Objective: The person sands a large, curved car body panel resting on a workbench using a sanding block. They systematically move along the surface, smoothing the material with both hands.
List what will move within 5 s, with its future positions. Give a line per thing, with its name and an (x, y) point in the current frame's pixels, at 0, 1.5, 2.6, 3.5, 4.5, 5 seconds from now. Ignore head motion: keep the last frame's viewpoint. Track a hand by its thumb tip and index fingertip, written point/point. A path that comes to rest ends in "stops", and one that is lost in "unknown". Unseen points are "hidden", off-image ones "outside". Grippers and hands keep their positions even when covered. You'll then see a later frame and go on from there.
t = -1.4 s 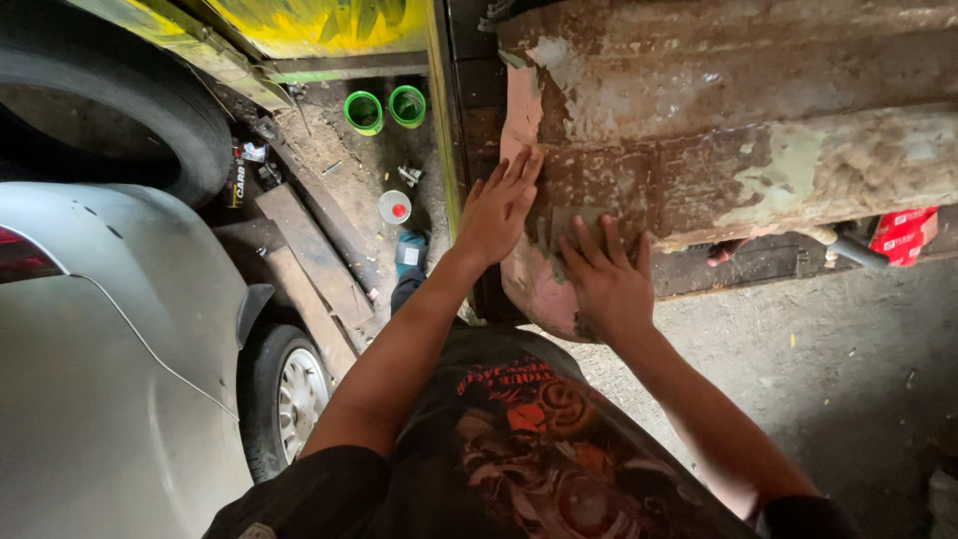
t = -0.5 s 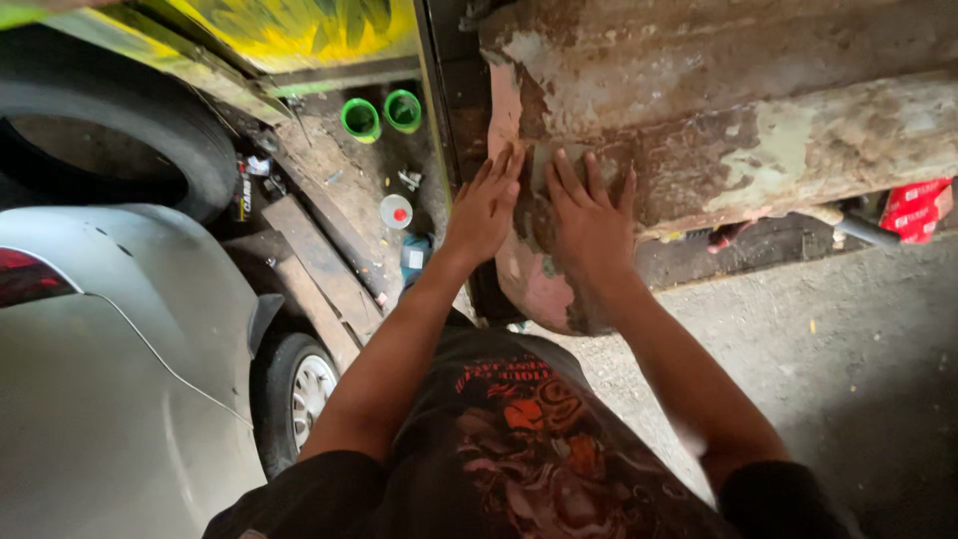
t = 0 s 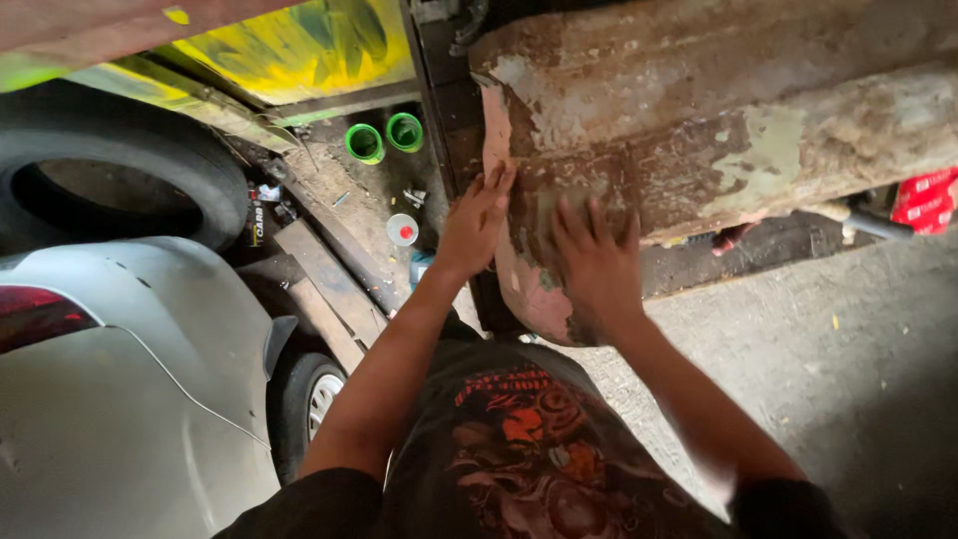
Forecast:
small grey-brown sandpaper piece: (576, 214) (588, 217) (591, 213) (573, 184) (577, 201) (565, 178)
right hand: (557, 254)/(551, 208) (559, 243)/(561, 202) (555, 244)/(555, 198) (544, 238)/(550, 190) (545, 249)/(546, 200) (547, 228)/(545, 182)

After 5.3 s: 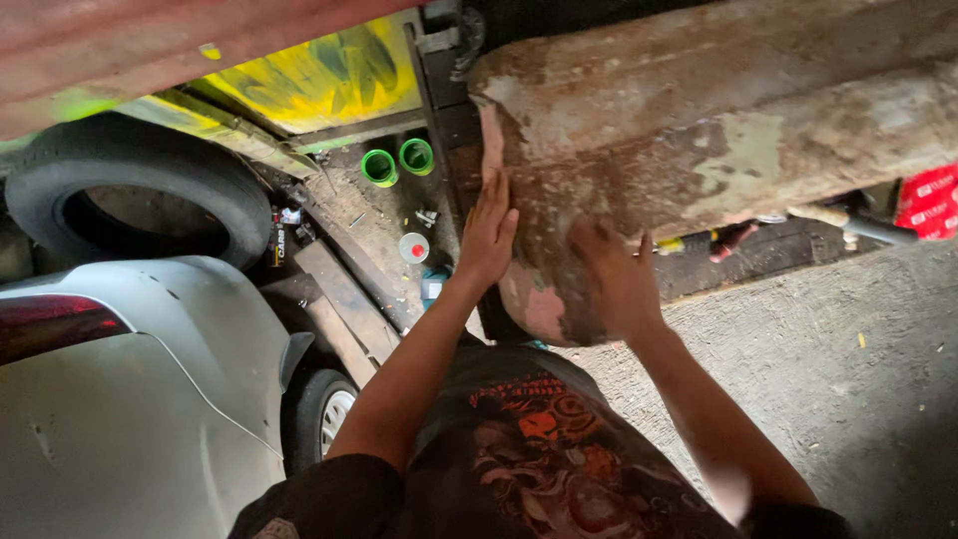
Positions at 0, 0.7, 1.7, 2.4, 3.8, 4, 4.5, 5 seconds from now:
small grey-brown sandpaper piece: (596, 237) (674, 134) (668, 149) (781, 167) (906, 120) (956, 113) outside outside
left hand: (517, 206)/(503, 166) (559, 203)/(546, 159) (562, 210)/(545, 161) (709, 121)/(686, 83) (805, 146)/(807, 100) (881, 141)/(882, 91) (947, 103)/(945, 50) (919, 68)/(879, 36)
right hand: (582, 277)/(573, 241) (650, 161)/(656, 124) (642, 189)/(650, 154) (771, 183)/(762, 158) (880, 144)/(882, 119) (936, 138)/(929, 118) outside outside

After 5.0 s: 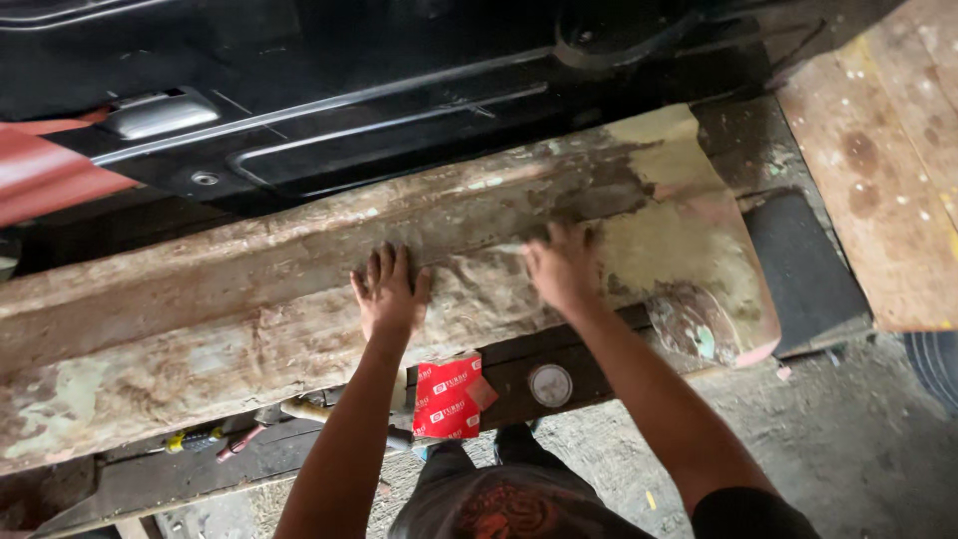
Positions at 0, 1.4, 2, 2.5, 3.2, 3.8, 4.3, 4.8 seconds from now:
small grey-brown sandpaper piece: (554, 237) (398, 213) (453, 208) (441, 201) (520, 163) (498, 170) (499, 166) (472, 181)
left hand: (427, 272)/(400, 244) (369, 266)/(334, 238) (370, 264)/(335, 238) (370, 257)/(338, 226) (384, 253)/(357, 219) stops
right hand: (533, 257)/(532, 248) (408, 218)/(403, 225) (457, 223)/(449, 220) (447, 216)/(439, 204) (514, 187)/(505, 167) (494, 200)/(500, 187) (490, 187)/(489, 181) (471, 212)/(460, 199)

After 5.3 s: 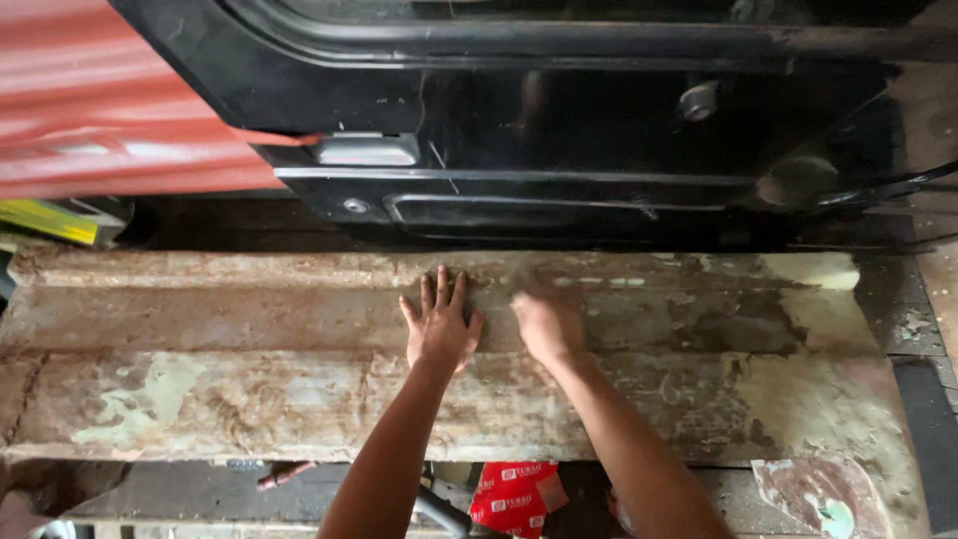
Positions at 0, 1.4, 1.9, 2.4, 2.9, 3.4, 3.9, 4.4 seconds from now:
small grey-brown sandpaper piece: (533, 286) (565, 317) (566, 335) (649, 332) (644, 335) (662, 342) (673, 341) (648, 335)
left hand: (481, 311)/(459, 271) (477, 310)/(462, 269) (476, 310)/(464, 265) (542, 350)/(556, 306) (522, 357)/(534, 316) (534, 338)/(535, 305) (534, 333)/(533, 302) (530, 320)/(518, 289)
right hand: (529, 298)/(526, 279) (554, 332)/(543, 321) (545, 344)/(541, 342) (629, 329)/(647, 314) (617, 329)/(639, 314) (639, 326)/(650, 342) (661, 332)/(665, 317) (627, 325)/(647, 312)

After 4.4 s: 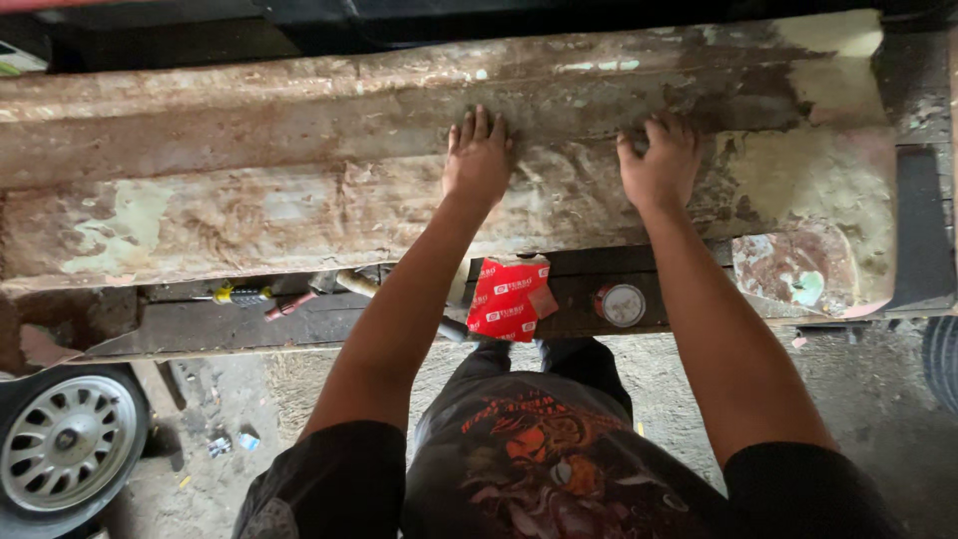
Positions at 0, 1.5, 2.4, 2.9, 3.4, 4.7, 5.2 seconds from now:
left hand: (514, 135)/(500, 103) (516, 164)/(507, 133) (505, 160)/(498, 124) (520, 193)/(517, 153) (527, 203)/(530, 165) (539, 162)/(533, 125) (537, 163)/(529, 128)

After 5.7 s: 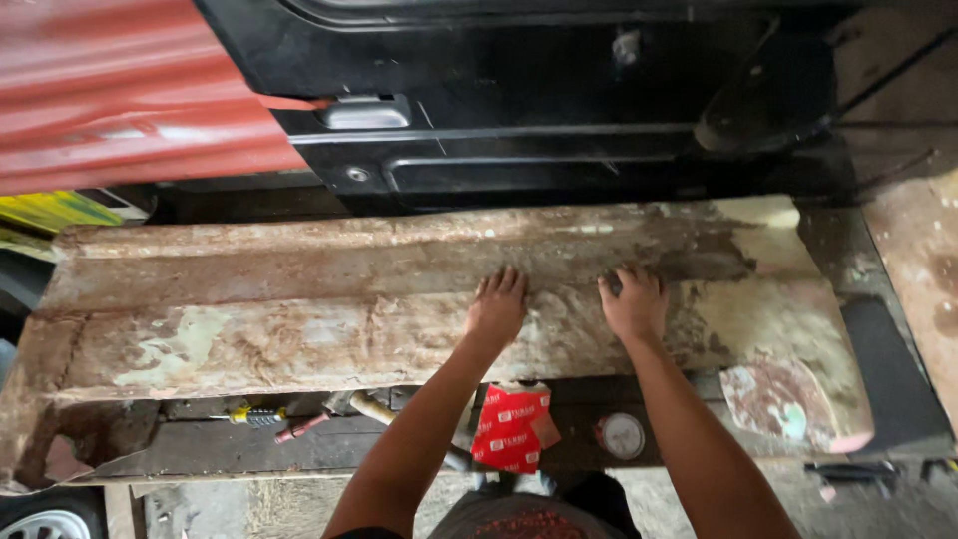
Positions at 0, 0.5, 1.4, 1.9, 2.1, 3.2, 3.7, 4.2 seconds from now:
left hand: (532, 296)/(525, 268) (526, 295)/(517, 268) (529, 302)/(523, 274) (523, 300)/(520, 270) (517, 335)/(523, 300) (511, 330)/(515, 299) (520, 319)/(527, 286) (526, 314)/(527, 287)

